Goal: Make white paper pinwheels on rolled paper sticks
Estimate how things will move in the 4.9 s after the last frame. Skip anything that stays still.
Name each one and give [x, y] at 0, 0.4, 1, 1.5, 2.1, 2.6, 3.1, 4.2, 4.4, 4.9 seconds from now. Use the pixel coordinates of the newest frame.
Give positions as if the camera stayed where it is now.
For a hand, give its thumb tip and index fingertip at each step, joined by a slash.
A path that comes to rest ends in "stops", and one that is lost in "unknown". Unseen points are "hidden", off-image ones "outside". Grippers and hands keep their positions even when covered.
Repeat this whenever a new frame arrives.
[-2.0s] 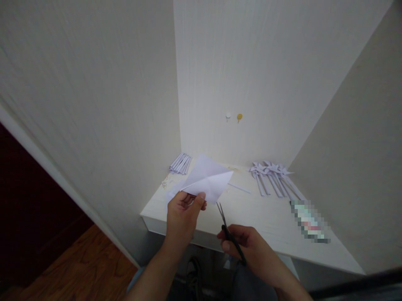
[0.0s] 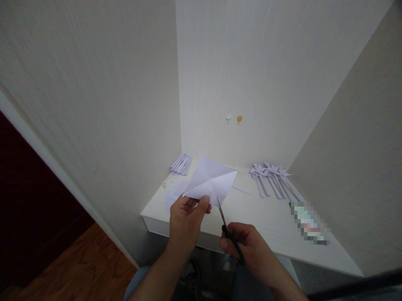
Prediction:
creased white paper square: [210, 180] [211, 179] [209, 183] [205, 184] [206, 183] [208, 186] [209, 188] [213, 189] stops
left hand: [209, 196]/[207, 199] [210, 197]/[208, 205] [210, 198]/[207, 208] [209, 199]/[205, 212] [209, 200]/[205, 215] [210, 203]/[206, 218] [211, 204]/[207, 219] [213, 206]/[209, 223] stops
right hand: [213, 244]/[225, 248] [215, 244]/[226, 250] [217, 247]/[229, 251] [217, 246]/[230, 251] [216, 243]/[231, 255] [215, 243]/[228, 252] [216, 241]/[229, 251] stops

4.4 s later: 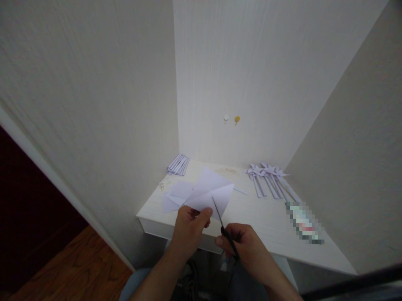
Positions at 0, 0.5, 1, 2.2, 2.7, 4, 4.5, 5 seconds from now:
creased white paper square: [210, 191] [210, 191] [210, 191] [222, 202] [222, 196] [209, 181] stops
black-handled scissors: [223, 228] [222, 227] [222, 228] [249, 201] [250, 199] [223, 229] stops
left hand: [212, 208]/[207, 226] [212, 208]/[207, 226] [213, 208]/[207, 224] [208, 200]/[211, 207] [220, 209]/[218, 222] [209, 197]/[205, 211] stops
right hand: [211, 238]/[226, 250] [211, 238]/[226, 249] [210, 239]/[222, 249] [230, 207]/[234, 213] [232, 202]/[233, 209] [211, 243]/[225, 252] stops

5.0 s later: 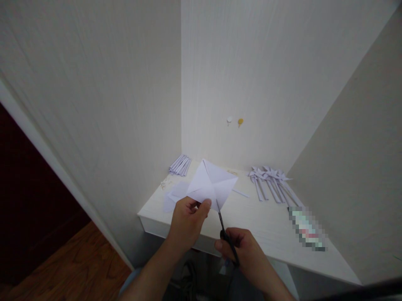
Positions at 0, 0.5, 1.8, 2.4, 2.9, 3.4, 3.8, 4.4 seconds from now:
creased white paper square: [212, 184] [214, 187] [215, 192] [215, 192] [203, 188] [210, 201] [215, 193] [209, 183]
black-handled scissors: [224, 231] [224, 230] [223, 229] [223, 228] [227, 238] [237, 201] [242, 199] [223, 232]
left hand: [212, 199]/[207, 214] [212, 201]/[208, 216] [212, 206]/[208, 220] [212, 207]/[208, 221] [202, 204]/[198, 215] [197, 200]/[199, 204] [213, 206]/[212, 218] [206, 195]/[203, 209]
right hand: [211, 243]/[227, 254] [210, 240]/[225, 252] [209, 237]/[225, 250] [209, 237]/[225, 250] [216, 250]/[224, 253] [219, 209]/[223, 215] [223, 203]/[225, 209] [210, 248]/[219, 253]

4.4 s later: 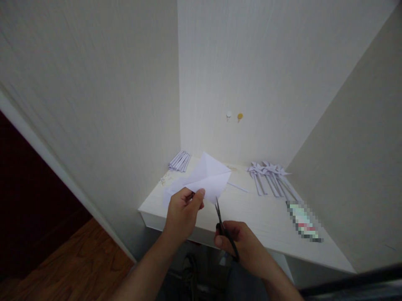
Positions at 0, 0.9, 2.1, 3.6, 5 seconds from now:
creased white paper square: [208, 177] [209, 178] [208, 179] [211, 183] [212, 186]
left hand: [205, 189]/[202, 204] [207, 191]/[204, 205] [205, 191]/[202, 206] [209, 195]/[205, 212] [210, 198]/[207, 215]
right hand: [209, 240]/[218, 245] [209, 237]/[223, 244] [208, 233]/[224, 245] [208, 228]/[224, 241] [208, 227]/[224, 240]

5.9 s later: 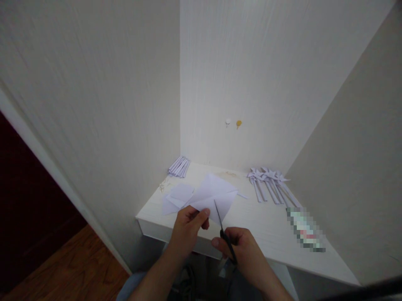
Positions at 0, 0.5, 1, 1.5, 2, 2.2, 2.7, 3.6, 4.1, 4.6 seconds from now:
creased white paper square: [212, 196] [209, 206] [199, 201] [192, 212] [219, 286] outside [225, 291] [196, 222] [212, 180] [238, 155]
black-handled scissors: [222, 231] [219, 236] [224, 244] [244, 216] stops
left hand: [210, 209]/[207, 221] [201, 202]/[201, 200] [196, 201]/[195, 199] [189, 213]/[187, 210] [216, 285]/[213, 265] outside/[220, 274] [216, 285]/[213, 265] [195, 214]/[194, 214] [210, 176]/[205, 175] [241, 156]/[236, 157]
right hand: [208, 239]/[224, 252] [206, 245]/[222, 258] [218, 254]/[228, 261] [248, 222]/[247, 220] [222, 273]/[224, 263] [233, 297]/[235, 284] [224, 278]/[227, 270] [200, 212]/[202, 213] [220, 178]/[222, 178] [247, 152]/[246, 152]

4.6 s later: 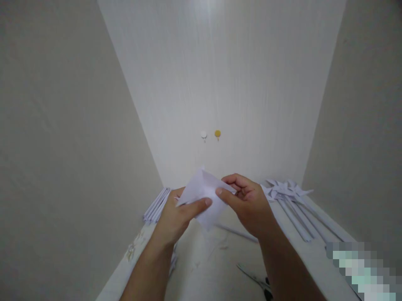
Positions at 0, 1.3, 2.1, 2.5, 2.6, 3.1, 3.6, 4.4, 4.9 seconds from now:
creased white paper square: [205, 197] [192, 175] [193, 177] [193, 177] [193, 177] [194, 177] [203, 185] [198, 178] [195, 181]
left hand: [210, 199]/[207, 197] [197, 177]/[199, 185] [195, 178]/[199, 182] [196, 177]/[200, 182] [196, 178]/[199, 184] [198, 178]/[200, 187] [204, 187]/[205, 190] [194, 178]/[197, 175] [196, 179]/[199, 179]
right hand: [216, 190]/[219, 187] [211, 193]/[209, 192] [211, 190]/[214, 189] [211, 189]/[216, 189] [210, 189]/[216, 187] [207, 191]/[216, 188] [218, 183]/[223, 171] [215, 186]/[214, 173] [214, 194]/[206, 192]

